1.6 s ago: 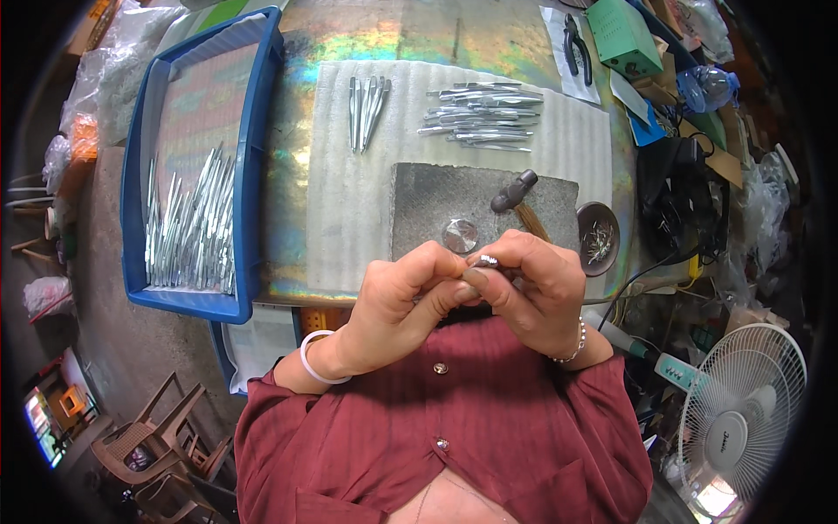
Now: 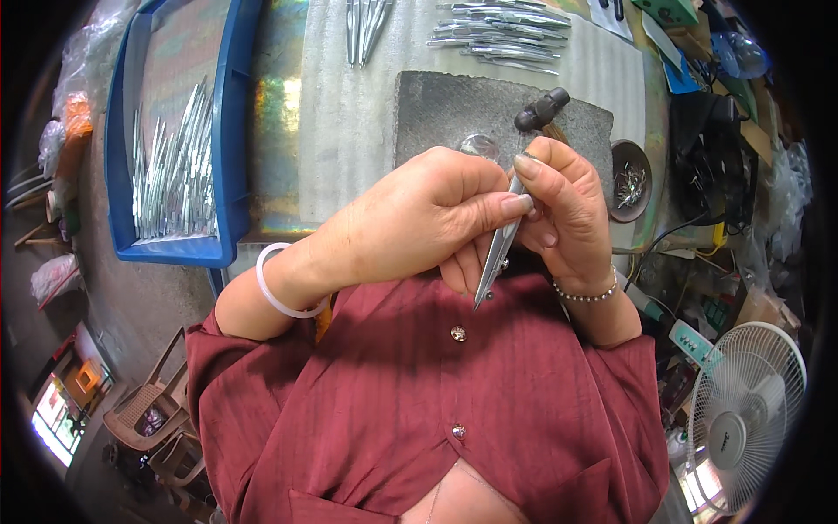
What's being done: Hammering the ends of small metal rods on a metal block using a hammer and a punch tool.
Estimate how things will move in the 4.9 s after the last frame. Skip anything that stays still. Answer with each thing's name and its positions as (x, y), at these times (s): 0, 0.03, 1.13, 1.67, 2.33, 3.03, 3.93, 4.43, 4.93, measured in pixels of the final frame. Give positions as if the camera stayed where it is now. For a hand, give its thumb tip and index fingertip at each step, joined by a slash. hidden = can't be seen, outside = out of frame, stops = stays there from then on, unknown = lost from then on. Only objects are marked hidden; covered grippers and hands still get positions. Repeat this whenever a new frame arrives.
single silver metal tweezers: (505, 233) (506, 233) (508, 228) (619, 90) (617, 74) stops
single silver metal tweezers: (495, 249) (495, 249) (499, 242) (400, 143) (472, 204) (447, 215) (457, 197) (475, 191) (497, 192)
left hand: (523, 200)/(504, 234) (523, 199)/(504, 233) (530, 198)/(508, 229) (374, 143)/(398, 133) (465, 249)/(453, 233) (457, 244)/(462, 236) (466, 232)/(476, 221) (483, 230)/(494, 220) (502, 243)/(491, 225)
right hand: (531, 156)/(534, 184) (531, 156)/(535, 184) (536, 155)/(538, 182) (612, 49)/(618, 49) (470, 198)/(457, 196) (446, 175)/(448, 187) (453, 158)/(453, 173) (473, 155)/(472, 171) (500, 163)/(485, 172)

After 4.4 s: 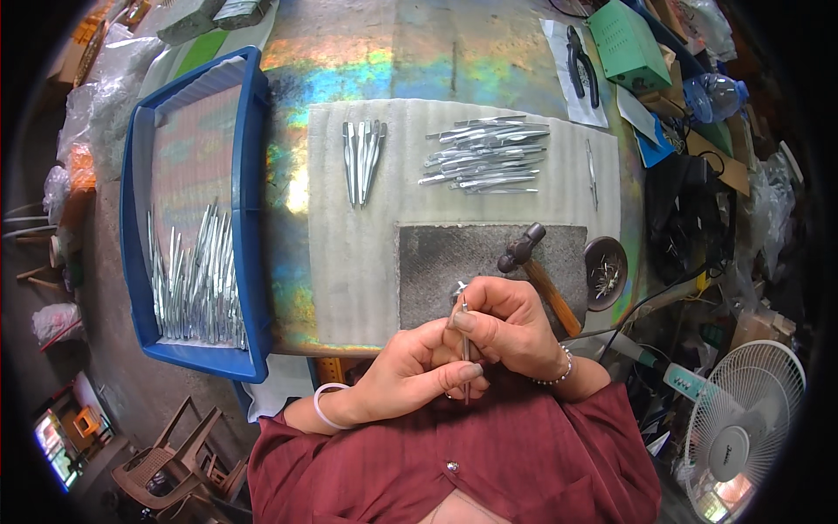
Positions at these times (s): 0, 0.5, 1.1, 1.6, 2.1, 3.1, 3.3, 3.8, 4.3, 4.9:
single silver metal tweezers: (465, 347) (484, 343) (482, 339) (467, 346) (459, 347) (332, 164) (343, 163) stops
left hand: (472, 367)/(481, 354) (488, 372)/(479, 357) (483, 360)/(489, 350) (471, 361)/(482, 350) (466, 368)/(470, 352) (333, 142)/(330, 143) (340, 136)/(329, 133) (351, 214)/(339, 183) (356, 208)/(343, 189) (343, 215)/(336, 203)
right hand: (463, 314)/(462, 324) (484, 318)/(472, 323) (474, 313)/(476, 318) (458, 312)/(466, 320) (456, 314)/(455, 320) (518, 320)/(516, 302) (539, 304)/(544, 284) (534, 289)/(540, 256) (541, 288)/(544, 255) (546, 296)/(548, 268)

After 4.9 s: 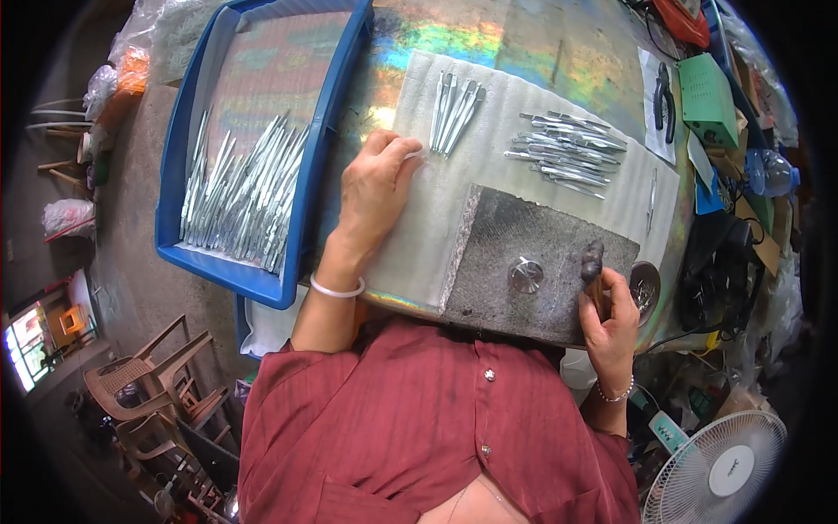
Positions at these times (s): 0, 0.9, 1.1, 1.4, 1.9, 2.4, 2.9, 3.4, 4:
ball-peen hammer with wooden handle: (596, 286) (589, 287) (591, 288) (592, 290) (592, 289) (581, 287) (575, 288) (583, 293) (583, 293)
small bunch of silver metal tweezers: (453, 114) (453, 114) (453, 114) (453, 114) (453, 114) (453, 114) (466, 101) (411, 85) (537, 241)
left hand: (418, 163)/(415, 149) (426, 156)/(420, 147) (417, 164)/(416, 153) (426, 162)/(424, 153) (404, 164)/(405, 153) (431, 112)/(423, 102) (462, 113)/(454, 74) (438, 73)/(430, 58) (538, 236)/(549, 211)
right hand: (588, 297)/(598, 271) (582, 296)/(589, 274) (582, 296)/(589, 277) (584, 293)/(588, 279) (584, 292)/(590, 275) (574, 299)/(588, 273) (572, 301)/(591, 271) (516, 308)/(521, 285) (552, 325)/(554, 312)

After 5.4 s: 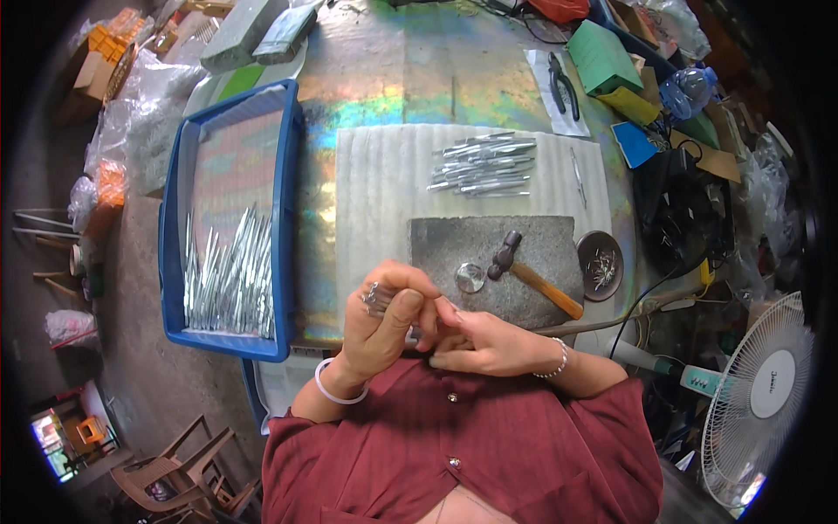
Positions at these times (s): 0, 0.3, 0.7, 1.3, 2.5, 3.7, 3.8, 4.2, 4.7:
small bunch of silver metal tweezers: (390, 312) (405, 270) (400, 356) (414, 355) (440, 351) (449, 312) (448, 308) (448, 314) (443, 330)
left hand: (418, 290)/(435, 290) (426, 268)/(435, 270) (418, 361)/(437, 345) (424, 363)/(446, 352) (435, 355)/(463, 356) (442, 322)/(473, 317) unknown
right hand: (439, 360)/(428, 344) (486, 353)/(474, 339) (426, 330)/(405, 316) (408, 348)/(388, 337) (425, 335)/(404, 344) (429, 294)/(404, 307) (431, 293)/(405, 306) (432, 296)/(404, 308) (423, 313)/(399, 325)

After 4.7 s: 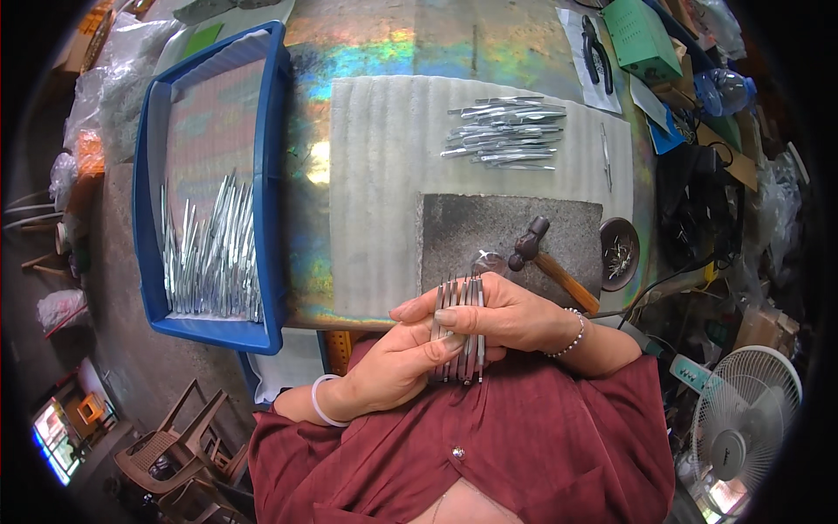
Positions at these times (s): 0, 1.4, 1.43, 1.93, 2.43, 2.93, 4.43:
small bunch of silver metal tweezers: (460, 329) (424, 355) (422, 357) (426, 352) (455, 344) (469, 344) (459, 351)
left hand: (451, 336)/(484, 329) (417, 361)/(454, 348) unknown
right hand: (441, 315)/(409, 320) (397, 348)/(382, 345) (397, 347)/(381, 345) (398, 345)/(381, 343) (436, 328)/(413, 330) (456, 334)/(424, 332) (442, 343)/(414, 340)

